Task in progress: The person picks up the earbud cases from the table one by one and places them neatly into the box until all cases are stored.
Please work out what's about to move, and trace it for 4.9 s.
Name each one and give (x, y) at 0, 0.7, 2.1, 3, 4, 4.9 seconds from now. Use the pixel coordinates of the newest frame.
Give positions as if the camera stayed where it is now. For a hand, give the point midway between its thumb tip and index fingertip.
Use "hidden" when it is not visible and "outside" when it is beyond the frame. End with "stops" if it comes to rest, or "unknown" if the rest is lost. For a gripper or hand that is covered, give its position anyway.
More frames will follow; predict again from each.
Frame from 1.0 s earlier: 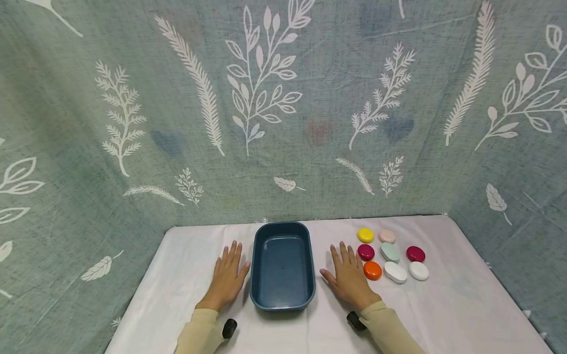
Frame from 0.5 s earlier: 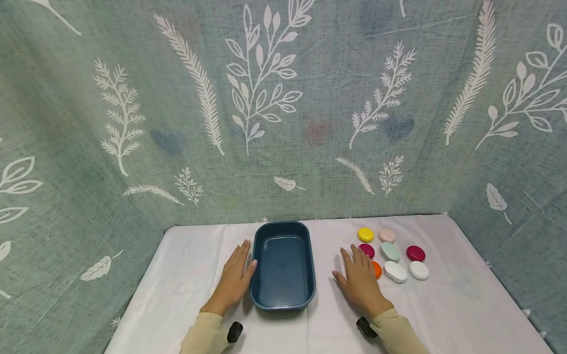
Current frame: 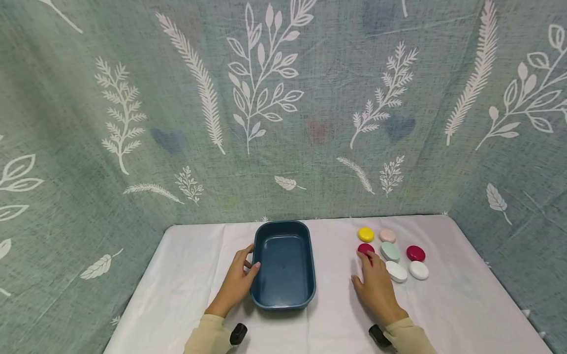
orange round earbud case: (372, 269) (368, 269) (357, 266) (341, 254) (320, 241) (294, 236)
right hand: (351, 266) (363, 270) (349, 267) (333, 256) (310, 242) (285, 237)

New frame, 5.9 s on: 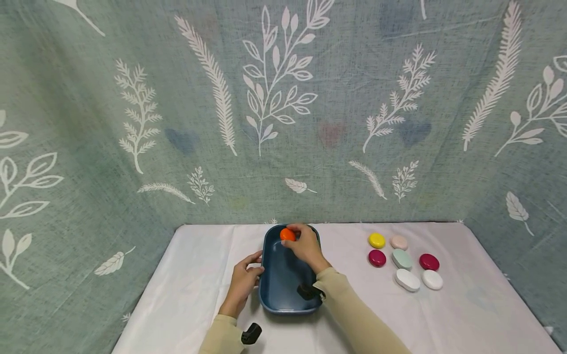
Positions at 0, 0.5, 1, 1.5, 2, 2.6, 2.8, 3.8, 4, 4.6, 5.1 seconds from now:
orange round earbud case: (288, 235) (283, 237) (282, 241) (280, 246) stops
right hand: (278, 235) (273, 237) (272, 242) (273, 241) (290, 234) (326, 239) (340, 244) (371, 258) (371, 260) (365, 260) (359, 265)

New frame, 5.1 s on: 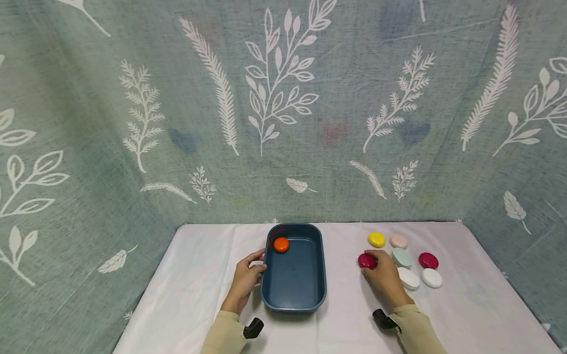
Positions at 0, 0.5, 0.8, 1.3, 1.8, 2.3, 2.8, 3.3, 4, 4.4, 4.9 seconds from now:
magenta round earbud case: (367, 261) (361, 259) (353, 254) (339, 245) (322, 238) (306, 239) (295, 239) (286, 246) (283, 252) (282, 254) (281, 260)
right hand: (360, 263) (353, 261) (346, 256) (331, 247) (314, 240) (297, 240) (285, 241) (277, 248) (273, 254) (272, 256) (280, 250)

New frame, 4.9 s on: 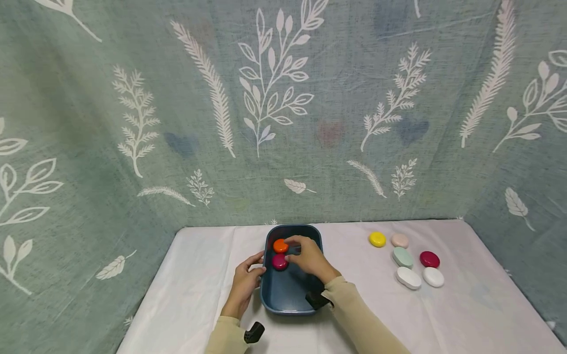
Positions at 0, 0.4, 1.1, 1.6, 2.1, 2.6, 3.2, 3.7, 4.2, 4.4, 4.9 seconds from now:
yellow round earbud case: (377, 239) (377, 239) (377, 239) (377, 239) (377, 239) (376, 240) (374, 239) (372, 240) (366, 245) (364, 247) (363, 249)
right hand: (278, 252) (309, 245) (355, 247) (367, 248) (371, 245) (371, 244) (369, 243) (365, 241) (359, 245) (358, 248) (356, 250)

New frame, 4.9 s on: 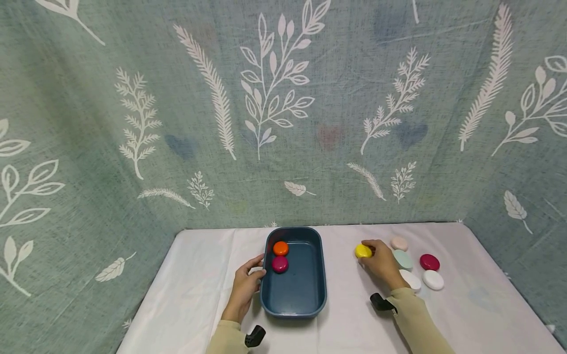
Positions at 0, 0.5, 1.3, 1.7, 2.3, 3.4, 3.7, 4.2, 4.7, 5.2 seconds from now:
yellow round earbud case: (363, 252) (355, 247) (341, 245) (334, 245) (320, 244) (298, 244) (294, 246) (287, 250) (283, 253) (280, 260)
right hand: (356, 253) (349, 250) (334, 246) (327, 245) (311, 246) (288, 246) (284, 248) (277, 251) (273, 254) (270, 263)

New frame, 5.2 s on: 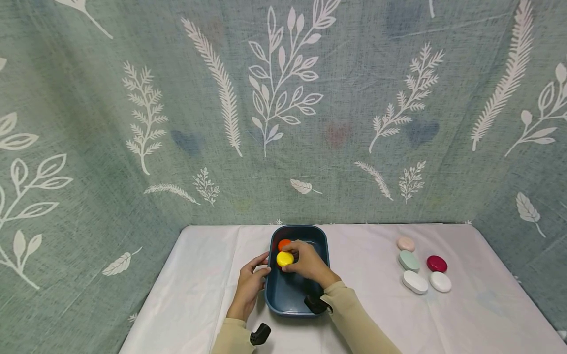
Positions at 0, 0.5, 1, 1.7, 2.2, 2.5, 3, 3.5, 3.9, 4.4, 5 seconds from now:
yellow round earbud case: (285, 259) (282, 270) (284, 279) stops
right hand: (275, 262) (272, 273) (273, 272) (302, 253) (334, 248) (348, 252) (371, 262) (393, 270) (404, 276) (409, 281) (407, 284)

